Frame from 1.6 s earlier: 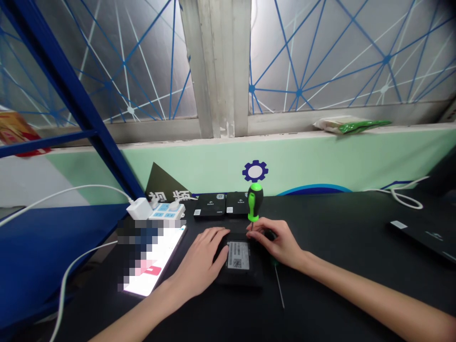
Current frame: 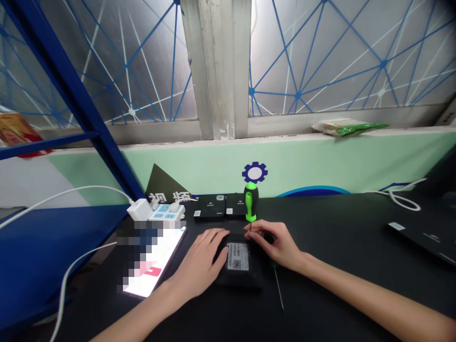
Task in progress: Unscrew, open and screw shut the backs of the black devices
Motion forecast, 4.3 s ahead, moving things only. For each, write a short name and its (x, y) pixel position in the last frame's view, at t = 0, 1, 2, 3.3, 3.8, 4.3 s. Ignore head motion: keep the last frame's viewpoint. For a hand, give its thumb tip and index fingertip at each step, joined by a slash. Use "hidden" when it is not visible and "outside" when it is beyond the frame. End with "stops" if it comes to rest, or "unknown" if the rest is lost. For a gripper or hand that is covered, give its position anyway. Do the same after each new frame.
bright green and black screwdriver: (251, 210) (254, 211) (271, 204) (260, 211) stops
right hand: (252, 235)/(248, 233) (250, 235)/(252, 236) (258, 227)/(256, 227) (255, 235)/(253, 237) (254, 235)/(250, 234) (253, 235)/(250, 234)

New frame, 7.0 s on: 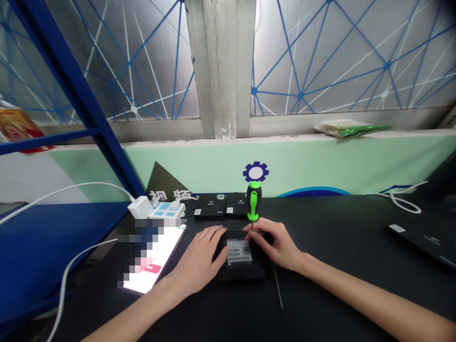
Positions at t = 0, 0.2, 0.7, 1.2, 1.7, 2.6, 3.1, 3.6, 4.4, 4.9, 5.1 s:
black set-top box: (240, 254) (240, 255) (240, 254) (240, 254) (239, 254) (238, 245) stops
bright green and black screwdriver: (254, 209) (251, 208) (251, 209) (256, 210) (264, 208) (263, 207) (258, 220) (257, 220) (250, 221) (252, 220) (254, 223)
left hand: (228, 247)/(230, 231) (228, 248)/(229, 232) (228, 248)/(229, 232) (228, 248)/(230, 232) (227, 245)/(225, 234) (226, 237)/(226, 229) (223, 238)/(226, 225) stops
right hand: (252, 235)/(247, 234) (250, 234)/(248, 234) (252, 234)/(251, 235) (253, 234)/(248, 233) (256, 231)/(257, 234) (254, 236)/(256, 242) (251, 248)/(254, 252) (253, 250)/(251, 251) (252, 249)/(249, 249) (253, 249)/(255, 253) (252, 250)/(256, 251)

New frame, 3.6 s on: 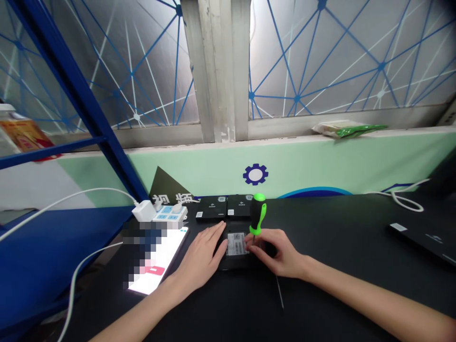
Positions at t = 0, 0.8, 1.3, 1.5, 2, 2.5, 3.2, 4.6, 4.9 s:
bright green and black screwdriver: (256, 221) (250, 223) (252, 222) (254, 225) (255, 226) (254, 223) (285, 193) (279, 232) (276, 232)
right hand: (253, 251)/(252, 252) (252, 250)/(250, 250) (253, 250)/(255, 253) (252, 251)/(256, 252) (249, 252)/(257, 256) (255, 250)/(253, 254) (277, 217)/(274, 223) (290, 245)/(304, 253) (283, 238)/(303, 249)

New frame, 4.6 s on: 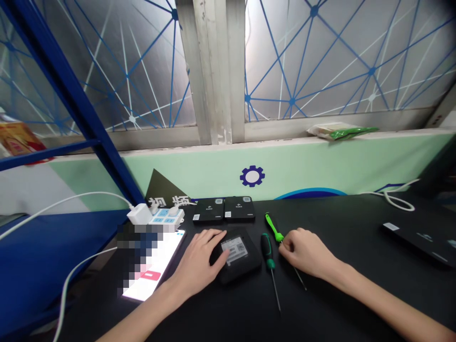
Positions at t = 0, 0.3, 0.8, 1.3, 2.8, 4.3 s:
left hand: (227, 250)/(229, 234) (225, 244)/(225, 233) stops
right hand: (286, 245)/(300, 254) (279, 239)/(299, 249) (274, 241)/(296, 254) (273, 245)/(296, 259) (272, 246)/(295, 259) (274, 242)/(296, 257)

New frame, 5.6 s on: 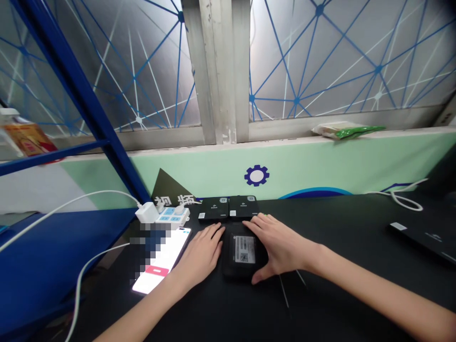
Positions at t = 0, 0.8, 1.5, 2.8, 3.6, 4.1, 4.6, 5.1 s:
black set-top box: (244, 253) (243, 252) (239, 266) (243, 255) (243, 250) (278, 214) (283, 211) (277, 206)
left hand: (220, 242)/(227, 229) (217, 243)/(228, 229) (224, 236)/(226, 239) (215, 237)/(214, 242) (216, 240)/(220, 228) stops
right hand: (253, 284)/(241, 228) (254, 259)/(242, 235) (255, 297)/(243, 284) (252, 282)/(240, 241) (242, 281)/(231, 228) (278, 231)/(269, 198) (283, 225)/(275, 199) (277, 217)/(268, 205)

